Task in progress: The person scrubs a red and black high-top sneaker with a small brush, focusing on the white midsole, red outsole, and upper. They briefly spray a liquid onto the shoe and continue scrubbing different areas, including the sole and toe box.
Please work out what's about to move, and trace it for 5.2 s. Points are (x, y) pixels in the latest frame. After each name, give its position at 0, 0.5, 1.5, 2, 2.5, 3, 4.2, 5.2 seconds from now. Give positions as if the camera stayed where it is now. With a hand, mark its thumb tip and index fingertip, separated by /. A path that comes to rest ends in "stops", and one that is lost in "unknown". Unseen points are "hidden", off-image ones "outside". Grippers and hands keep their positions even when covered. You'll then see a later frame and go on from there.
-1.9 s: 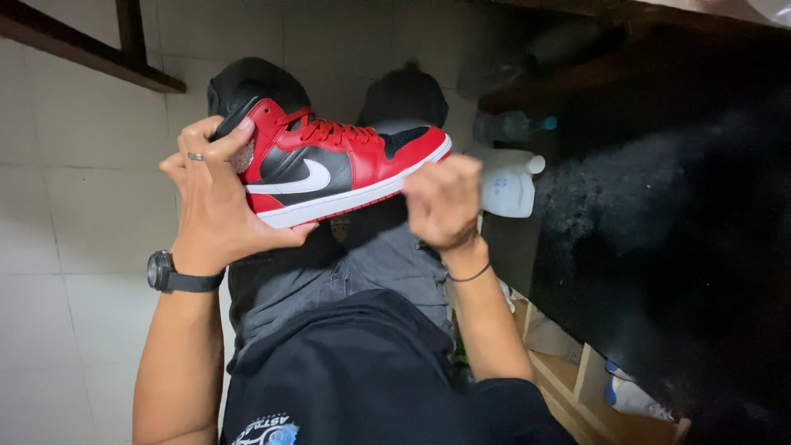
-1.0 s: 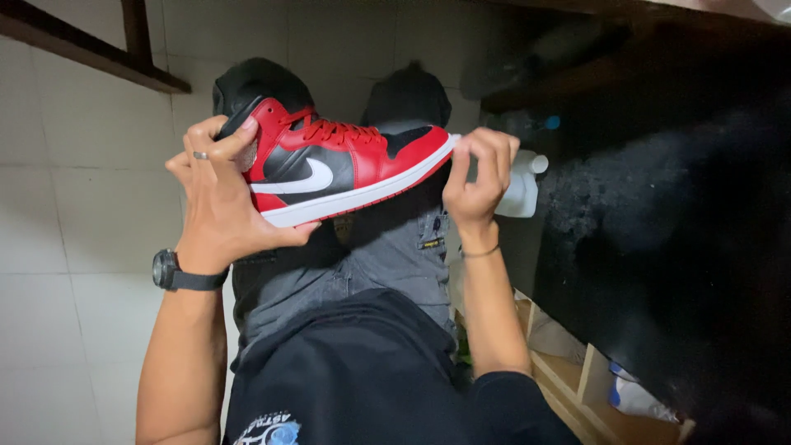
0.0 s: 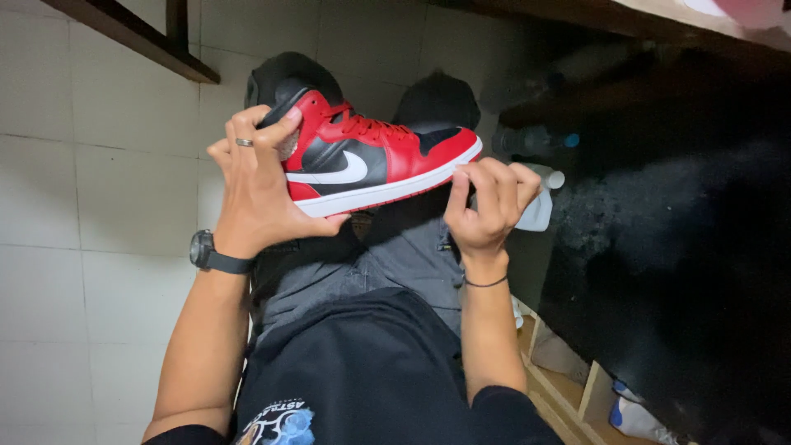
red and black high-top sneaker: (367, 158) (368, 159) (328, 154) stops
small white cotton pad: (461, 164) (450, 152) (428, 126) (393, 152) (360, 176) (329, 199) (380, 158) (387, 157)
left hand: (344, 218)/(293, 112) (351, 219)/(294, 113) (276, 117)/(228, 106) (265, 116)/(265, 105) (276, 115)/(273, 106) (285, 110)/(281, 106) (304, 117)/(275, 83) (300, 116)/(281, 91)
right hand: (465, 170)/(461, 169) (385, 207)/(380, 197) (434, 130)/(429, 134) (357, 201)/(349, 186) (396, 157)/(389, 159) (336, 209)/(333, 203) (384, 164)/(384, 167) (391, 158)/(389, 160)

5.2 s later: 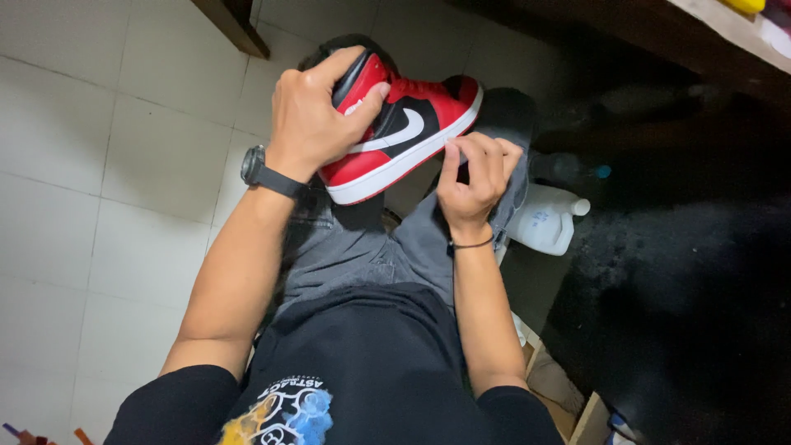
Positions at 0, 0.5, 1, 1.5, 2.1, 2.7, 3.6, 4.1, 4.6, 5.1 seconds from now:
red and black high-top sneaker: (395, 127) (403, 135) (401, 140) (417, 142) (422, 144) (436, 139) (462, 137) (469, 135) (462, 125) (463, 122)
small white cotton pad: (450, 142) (375, 193) (453, 168) (474, 142) (436, 189) (436, 202) (495, 184) (512, 174) (498, 170) (508, 148)
left hand: (381, 85)/(367, 58) (394, 87)/(379, 24) (373, 206)/(359, 120) (419, 227)/(413, 108) (410, 220)/(423, 120) (441, 219)/(444, 115) (489, 208)/(493, 90) (497, 199)/(501, 85) (476, 193)/(489, 90) (463, 192)/(484, 90)
right hand: (455, 143)/(451, 145) (378, 198)/(382, 195) (464, 168)/(457, 159) (486, 147)/(478, 144) (446, 191)/(437, 190) (443, 202)/(440, 201) (506, 181)/(502, 186) (522, 173)/(514, 181) (507, 175)/(498, 174) (521, 152)/(507, 153)

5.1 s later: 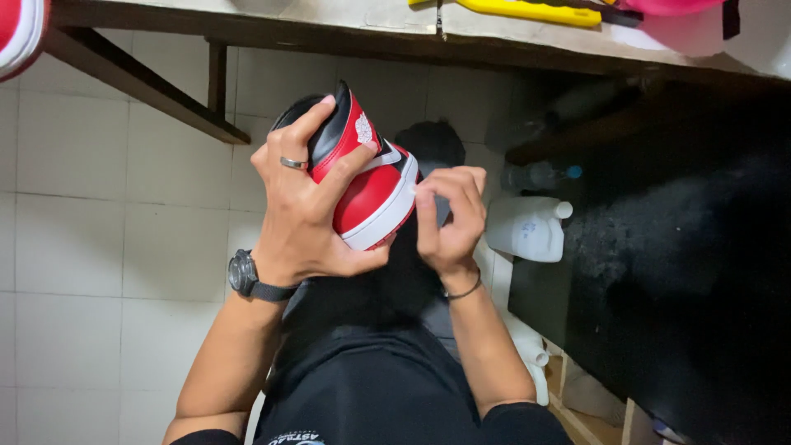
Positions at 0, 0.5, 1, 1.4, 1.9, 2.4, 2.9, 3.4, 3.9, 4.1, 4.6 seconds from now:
red and black high-top sneaker: (368, 177) (372, 179) (375, 185) (347, 200) (345, 198) (341, 202) (341, 206) (339, 210) (348, 230) (320, 244) (244, 179)
small white cotton pad: (417, 188) (386, 235) (381, 235) (408, 175) (381, 227) (407, 174) (382, 205) (380, 217) (386, 283) (389, 283) (329, 164)
left hand: (389, 234)/(375, 149) (411, 237)/(382, 149) (409, 236)/(386, 156) (361, 264)/(339, 183) (352, 258)/(333, 182) (347, 265)/(323, 192) (350, 276)/(331, 198) (357, 275)/(336, 199) (405, 288)/(373, 197) (390, 296)/(343, 204) (302, 218)/(241, 138)
right hand: (425, 189)/(419, 192) (392, 242)/(393, 233) (387, 233)/(388, 237) (412, 177)/(410, 180) (388, 232)/(384, 230) (415, 175)/(411, 179) (387, 203)/(385, 209) (385, 218)/(385, 224) (397, 287)/(393, 277) (395, 295)/(396, 288) (339, 162)/(334, 164)

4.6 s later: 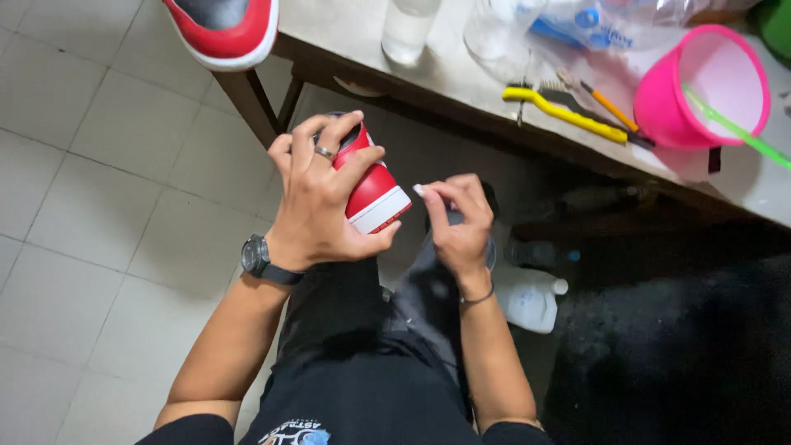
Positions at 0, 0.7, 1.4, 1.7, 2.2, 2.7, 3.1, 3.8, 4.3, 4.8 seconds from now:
red and black high-top sneaker: (368, 183) (351, 149) (352, 155) (353, 160) (350, 155) (339, 168) (354, 183) (392, 182) (399, 187) (400, 185)
small white cotton pad: (420, 189) outside outside outside outside (426, 120) (404, 199) (432, 197) stops
small clear plastic bottle: (409, 27) (409, 27) outside outside outside (415, 5) (415, 5) hidden hidden hidden
left hand: (396, 222)/(380, 154) (385, 187)/(356, 122) (382, 188)/(355, 123) (383, 194)/(354, 131) (381, 190)/(353, 127) (377, 215)/(344, 141) (386, 228)/(362, 160) (423, 228)/(401, 163) (422, 226)/(406, 162) (426, 223)/(412, 166)
right hand: (428, 190)/(424, 190) outside outside outside outside unknown

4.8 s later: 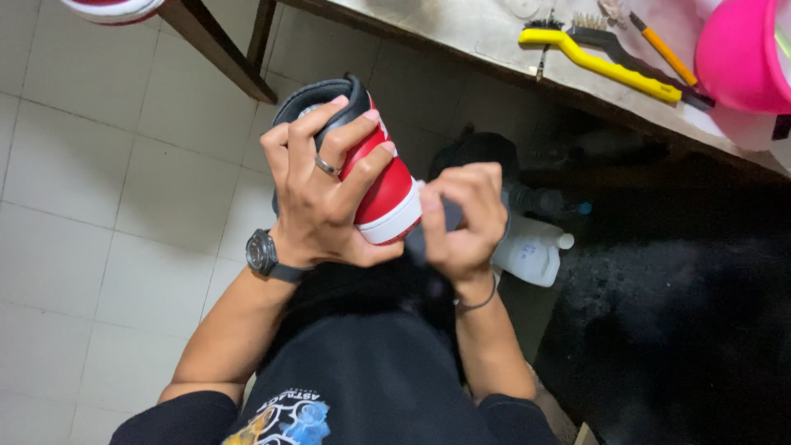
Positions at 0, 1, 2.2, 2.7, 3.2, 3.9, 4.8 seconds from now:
red and black high-top sneaker: (374, 173) (377, 172) (416, 158) (416, 161) (403, 162) (425, 171) (461, 188)
small white cotton pad: (421, 187) (421, 181) hidden (420, 213) (402, 214) (492, 191) (505, 211)
left hand: (408, 219)/(390, 149) (414, 225)/(388, 145) (444, 197)/(439, 133) (452, 200)/(441, 136) (450, 212)/(427, 135) (466, 217)/(474, 154) (484, 227)/(496, 146)
right hand: (425, 196)/(425, 206) (430, 187)/(427, 195) (447, 202)/(445, 202) (437, 207)/(437, 207) (422, 213)/(421, 216) (504, 199)/(496, 199) (511, 218)/(500, 214)

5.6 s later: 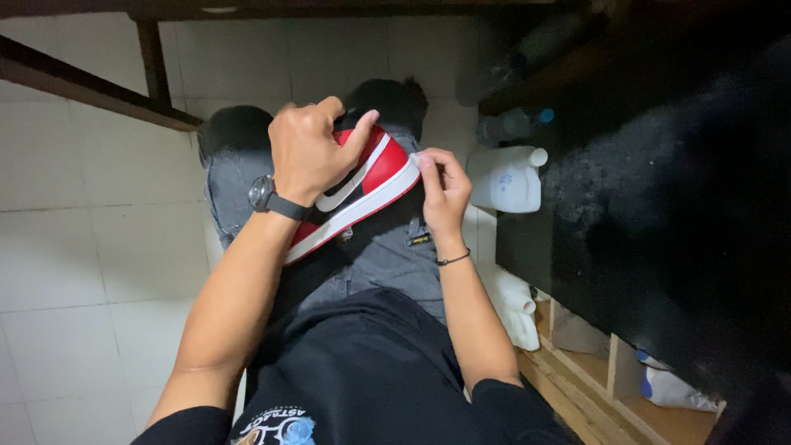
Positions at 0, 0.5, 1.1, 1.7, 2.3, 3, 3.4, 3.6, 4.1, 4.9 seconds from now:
small white cotton pad: (415, 158) (415, 160) (414, 164) (408, 168) (399, 175) (400, 174) (407, 168) (412, 164) (413, 160) (419, 161)
left hand: (369, 119)/(338, 130) (361, 114)/(342, 132) (369, 116)/(347, 131) (368, 113)/(342, 131) (368, 114)/(342, 131) (364, 112)/(338, 133) stops
right hand: (428, 157)/(423, 157) (411, 170)/(410, 175) (415, 163)/(413, 168) (414, 164)/(416, 167) (404, 173)/(405, 176) (403, 176)/(402, 181) (374, 208)/(373, 204) (413, 170)/(408, 175) (419, 170)/(411, 178) (428, 161)/(420, 165)

